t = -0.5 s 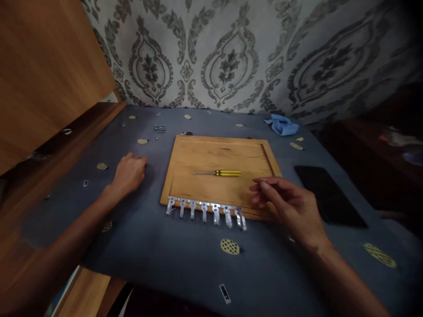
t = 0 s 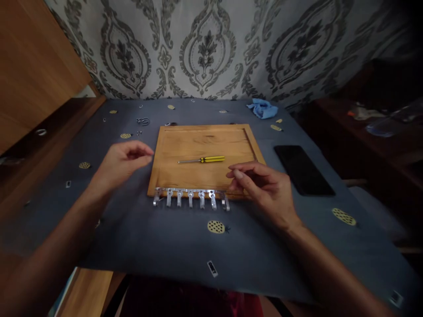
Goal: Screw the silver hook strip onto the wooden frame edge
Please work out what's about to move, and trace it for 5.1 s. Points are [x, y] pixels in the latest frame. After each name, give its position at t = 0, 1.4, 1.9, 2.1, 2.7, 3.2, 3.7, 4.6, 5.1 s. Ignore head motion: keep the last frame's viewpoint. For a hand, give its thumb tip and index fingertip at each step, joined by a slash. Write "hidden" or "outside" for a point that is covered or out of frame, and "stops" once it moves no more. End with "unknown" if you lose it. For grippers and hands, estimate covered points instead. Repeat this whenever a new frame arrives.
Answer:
small metal screw: hidden [244, 178] [241, 180] [235, 184] [227, 194] stops
left hand: [152, 156]/[151, 154] [246, 177]/[237, 173] [233, 183]/[229, 177] [226, 209]/[223, 186] [229, 212]/[225, 185] [228, 210]/[224, 190] [229, 210]/[223, 191] [226, 210]/[223, 190] [225, 211]/[222, 189]
right hand: [233, 173]/[229, 170] [245, 183]/[243, 179] [239, 182]/[246, 184] [234, 182]/[238, 186] [228, 193]/[231, 198] [222, 196]/[227, 199] [218, 194]/[228, 202] [230, 175]/[235, 186] [219, 164]/[214, 162]

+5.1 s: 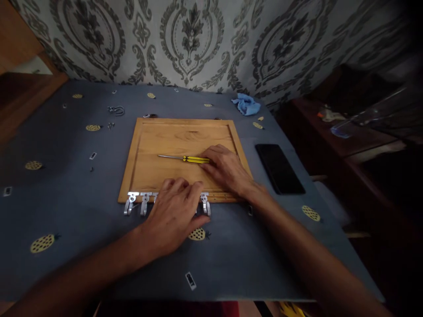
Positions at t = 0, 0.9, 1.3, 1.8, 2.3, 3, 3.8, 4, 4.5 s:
yellow and black screwdriver: [186, 158] [242, 182] [238, 184] [235, 192] [232, 192] [230, 188] [228, 189] [226, 187] [224, 188]
right hand: [202, 164]/[196, 161] [258, 174]/[254, 173] [256, 175]/[249, 175] [237, 190]/[229, 188] [236, 188]/[228, 186] [231, 189]/[231, 176] [223, 190]/[232, 184] [231, 187]/[228, 167] [228, 191]/[226, 170]

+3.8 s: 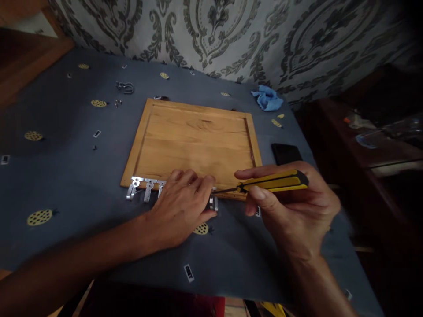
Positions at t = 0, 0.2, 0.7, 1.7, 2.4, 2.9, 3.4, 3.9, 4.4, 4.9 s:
yellow and black screwdriver: [259, 185] [257, 182] [256, 183] [252, 188] [258, 198] [275, 191] [265, 190] [256, 192] [250, 180] [251, 185]
right hand: [245, 185]/[256, 180] [256, 183]/[255, 159] [252, 187]/[253, 163] [239, 196]/[251, 172] [243, 199]/[264, 195] [258, 182]/[282, 191] [244, 186]/[267, 193] [244, 196]/[247, 188] [242, 184]/[240, 178] [238, 190]/[242, 176]

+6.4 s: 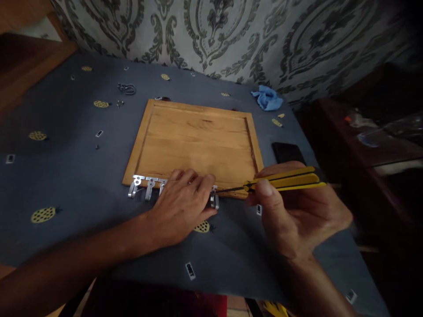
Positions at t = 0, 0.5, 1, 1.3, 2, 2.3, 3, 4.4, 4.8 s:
yellow and black screwdriver: [268, 183] [255, 184] [256, 184] [249, 177] [268, 180] [262, 180] [259, 183] [267, 184] [258, 184]
right hand: [254, 179]/[255, 193] [236, 183]/[245, 185] [243, 192]/[242, 189] [228, 178]/[239, 184] [255, 177]/[257, 178] [246, 178]/[249, 179] [239, 182]/[245, 185] [247, 182]/[251, 185] [236, 183]/[243, 187]

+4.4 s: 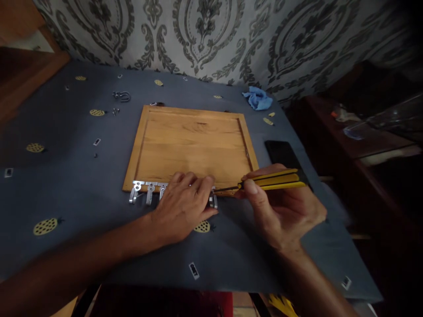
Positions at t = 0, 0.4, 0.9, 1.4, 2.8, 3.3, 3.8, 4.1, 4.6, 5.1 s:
yellow and black screwdriver: [260, 182] [251, 183] [251, 189] [286, 190] [246, 186] [287, 189] [252, 182] [249, 183] [242, 181] [277, 181]
right hand: [241, 181]/[245, 184] [232, 183]/[238, 186] [232, 197]/[229, 188] [254, 182]/[250, 188] [221, 192]/[225, 192] [248, 183]/[247, 193] [228, 183]/[230, 187] [225, 186]/[228, 193] [221, 186]/[224, 191] [245, 179]/[245, 183]

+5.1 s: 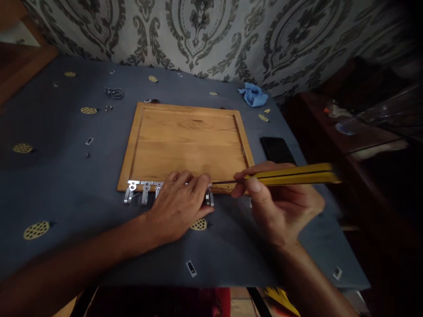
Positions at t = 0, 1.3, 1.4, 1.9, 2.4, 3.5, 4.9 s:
yellow and black screwdriver: [272, 178] [255, 191] [254, 192] hidden hidden [243, 176] [245, 177]
left hand: [212, 206]/[208, 183] [318, 162]/[315, 166] [322, 151]/[312, 171] [387, 138]/[316, 171] [338, 147]/[314, 177] [345, 127]/[317, 165] [324, 138]/[328, 164]
right hand: [241, 177]/[241, 180] [224, 185]/[231, 192] [223, 187]/[228, 188] [236, 168]/[227, 170] [235, 170]/[229, 177] [235, 170]/[227, 173] [236, 170]/[228, 174]

